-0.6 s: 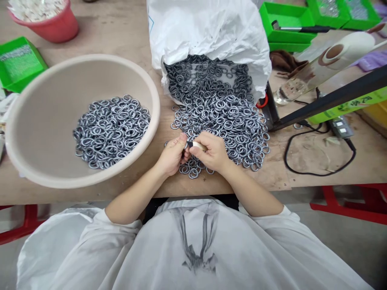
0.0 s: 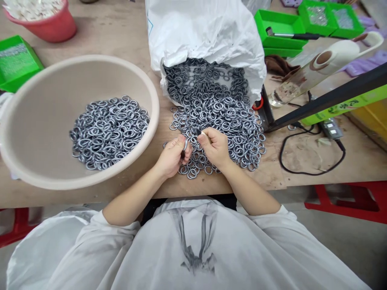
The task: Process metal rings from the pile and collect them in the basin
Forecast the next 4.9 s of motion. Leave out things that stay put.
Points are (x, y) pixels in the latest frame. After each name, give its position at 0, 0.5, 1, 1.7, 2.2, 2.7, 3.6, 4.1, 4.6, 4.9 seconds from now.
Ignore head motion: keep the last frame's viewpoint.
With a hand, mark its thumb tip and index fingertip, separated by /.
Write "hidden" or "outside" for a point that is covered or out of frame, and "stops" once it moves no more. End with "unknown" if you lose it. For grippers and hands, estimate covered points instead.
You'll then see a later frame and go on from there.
small knife with cream handle: (203, 135) (197, 135) (200, 146) (201, 150) (182, 145) (185, 146) (186, 166) (181, 152) (178, 141) (197, 159)
bunch of grey metal rings: (184, 149) (174, 145) (183, 157) (190, 177) (169, 180) (165, 170) (176, 173) (174, 184) (158, 179) (176, 172)
left hand: (186, 131)/(188, 151) (177, 126)/(180, 138) (194, 143)/(191, 153) (197, 164)/(190, 175) (174, 172)/(178, 171) (172, 159)/(172, 160) (181, 159)/(179, 170) (177, 170)/(177, 183) (161, 167)/(164, 167) (177, 157)/(182, 161)
right hand: (198, 133)/(199, 140) (188, 139)/(193, 139) (189, 150)/(192, 144) (199, 156)/(203, 164) (180, 147)/(182, 144) (183, 150)/(184, 148) (182, 169)/(186, 170) (183, 148)/(189, 154) (175, 146)/(176, 147) (183, 162)/(188, 162)

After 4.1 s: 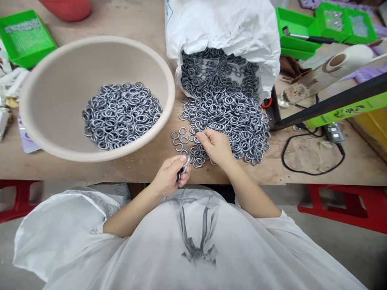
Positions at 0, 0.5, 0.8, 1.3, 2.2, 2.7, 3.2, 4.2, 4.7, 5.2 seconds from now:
small knife with cream handle: (190, 140) (187, 131) (206, 146) (206, 153) (193, 148) (194, 151) (209, 150) (190, 141) (183, 138) (208, 148)
bunch of grey metal rings: (183, 168) (167, 164) (185, 157) (192, 164) (162, 171) (169, 171) (194, 162) (185, 169) (164, 169) (192, 167)
left hand: (188, 154)/(185, 167) (170, 152)/(173, 153) (189, 143)/(191, 148) (199, 150)/(195, 161) (168, 158)/(167, 171) (176, 155)/(176, 160) (201, 151)/(196, 162) (191, 157)/(188, 170) (171, 152)/(170, 159) (201, 154)/(195, 161)
right hand: (193, 136)/(197, 144) (183, 135)/(184, 136) (193, 148)/(196, 150) (194, 157)/(193, 150) (185, 152)/(190, 151) (183, 157)/(187, 158) (199, 154)/(197, 155) (200, 138)/(204, 147) (180, 141)/(179, 141) (197, 152)/(196, 150)

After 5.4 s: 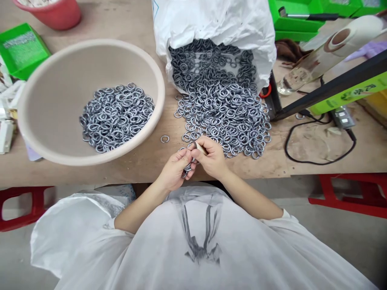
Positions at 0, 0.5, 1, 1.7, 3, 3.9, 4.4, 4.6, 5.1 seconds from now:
small knife with cream handle: (200, 147) (191, 158) (167, 139) (202, 146) (183, 150) (198, 154) (196, 153) (196, 153) (189, 161)
bunch of grey metal rings: (188, 164) (180, 165) hidden hidden hidden hidden hidden hidden hidden
bunch of grey metal rings: hidden hidden hidden (190, 150) (162, 158) (184, 154) (184, 159) (181, 155) (182, 154)
left hand: (195, 151)/(191, 160) (187, 152)/(183, 162) (105, 116)/(110, 107) (190, 150)/(190, 159) (166, 157)/(169, 153) (187, 148)/(185, 160) (188, 154)/(184, 167) (184, 150)/(182, 163) (183, 150)/(184, 158)
right hand: (191, 149)/(192, 151) (185, 161)/(196, 165) (166, 144)/(167, 136) (186, 156)/(189, 146) (180, 154)/(182, 148) (192, 157)/(196, 159) unknown

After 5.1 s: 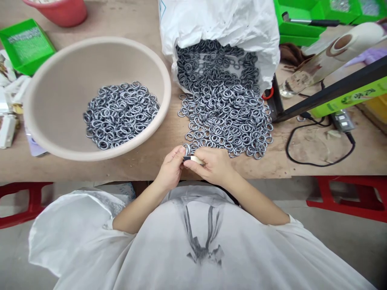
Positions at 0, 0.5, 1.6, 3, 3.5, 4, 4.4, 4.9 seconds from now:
small knife with cream handle: (193, 159) (198, 144) (201, 144) (191, 142) (196, 137) (209, 133) (208, 134) (205, 135)
bunch of grey metal rings: (187, 151) (171, 152) (185, 155) (174, 155) (189, 153) (196, 151) (192, 145) (194, 156)
left hand: (189, 148)/(188, 156) (172, 150)/(177, 145) (191, 145)/(186, 157) (178, 149)/(179, 145) (194, 142)/(190, 150) (207, 134)/(197, 146) (201, 130)/(193, 144) (200, 142)/(191, 157)
right hand: (185, 161)/(200, 166) (193, 147)/(196, 143) (196, 149)/(194, 148) (193, 143)/(193, 143) (193, 141)/(191, 141) (197, 137)/(198, 135) (206, 133)/(205, 144) (201, 133)/(203, 144)

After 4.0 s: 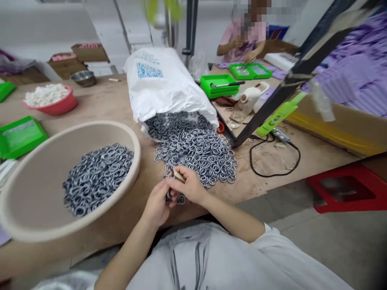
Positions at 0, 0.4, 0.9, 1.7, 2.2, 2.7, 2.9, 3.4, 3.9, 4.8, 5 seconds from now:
small knife with cream handle: (178, 175) (176, 176) (175, 177) (173, 179) (171, 189) (170, 195) (168, 188) (166, 175) (174, 180) (173, 191) (174, 184)
bunch of grey metal rings: (169, 195) (163, 190) (166, 200) (162, 194) (163, 198) (163, 206) (167, 209) (149, 207) (165, 204) (163, 203) (165, 208)
left hand: (173, 178)/(171, 189) (166, 176)/(166, 188) (168, 187)/(166, 201) (162, 186)/(166, 195) (164, 185)/(166, 198) (165, 185)/(166, 200) (166, 192)/(167, 208) (153, 192)/(156, 193) (170, 187)/(173, 197) (164, 186)/(166, 196) (165, 194)/(166, 207)
right hand: (166, 182)/(170, 178) (173, 177)/(177, 185) (172, 175)/(179, 184) (162, 184)/(169, 181) (167, 190)/(174, 194) (166, 199)/(177, 201) (172, 177)/(180, 185) (168, 175)/(171, 175) (165, 186)/(170, 189) (166, 195)/(176, 200) (171, 180)/(180, 188)

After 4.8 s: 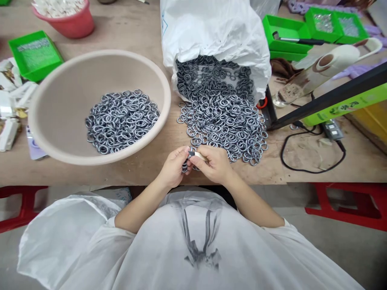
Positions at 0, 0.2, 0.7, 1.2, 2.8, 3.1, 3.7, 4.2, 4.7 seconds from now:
small knife with cream handle: (196, 155) (196, 149) (196, 139) (200, 143) (192, 147) (194, 143) (209, 142) (192, 153) (192, 151)
bunch of grey metal rings: (186, 163) (188, 169) (172, 163) (189, 156) (123, 134) hidden hidden hidden hidden
left hand: (193, 147)/(188, 158) (193, 155)/(188, 168) (179, 150)/(181, 151) (192, 144)/(192, 151) (133, 126)/(138, 125) (134, 117)/(132, 108) (193, 142)/(192, 154) (189, 139)/(184, 155) (191, 141)/(186, 157)
right hand: (190, 157)/(196, 165) (196, 144)/(201, 155) (193, 143)/(195, 138) (192, 144)/(192, 144) (188, 152)/(191, 146) (188, 147)/(190, 145) (199, 141)/(194, 140) (187, 155)/(193, 160) (189, 151)/(197, 160)

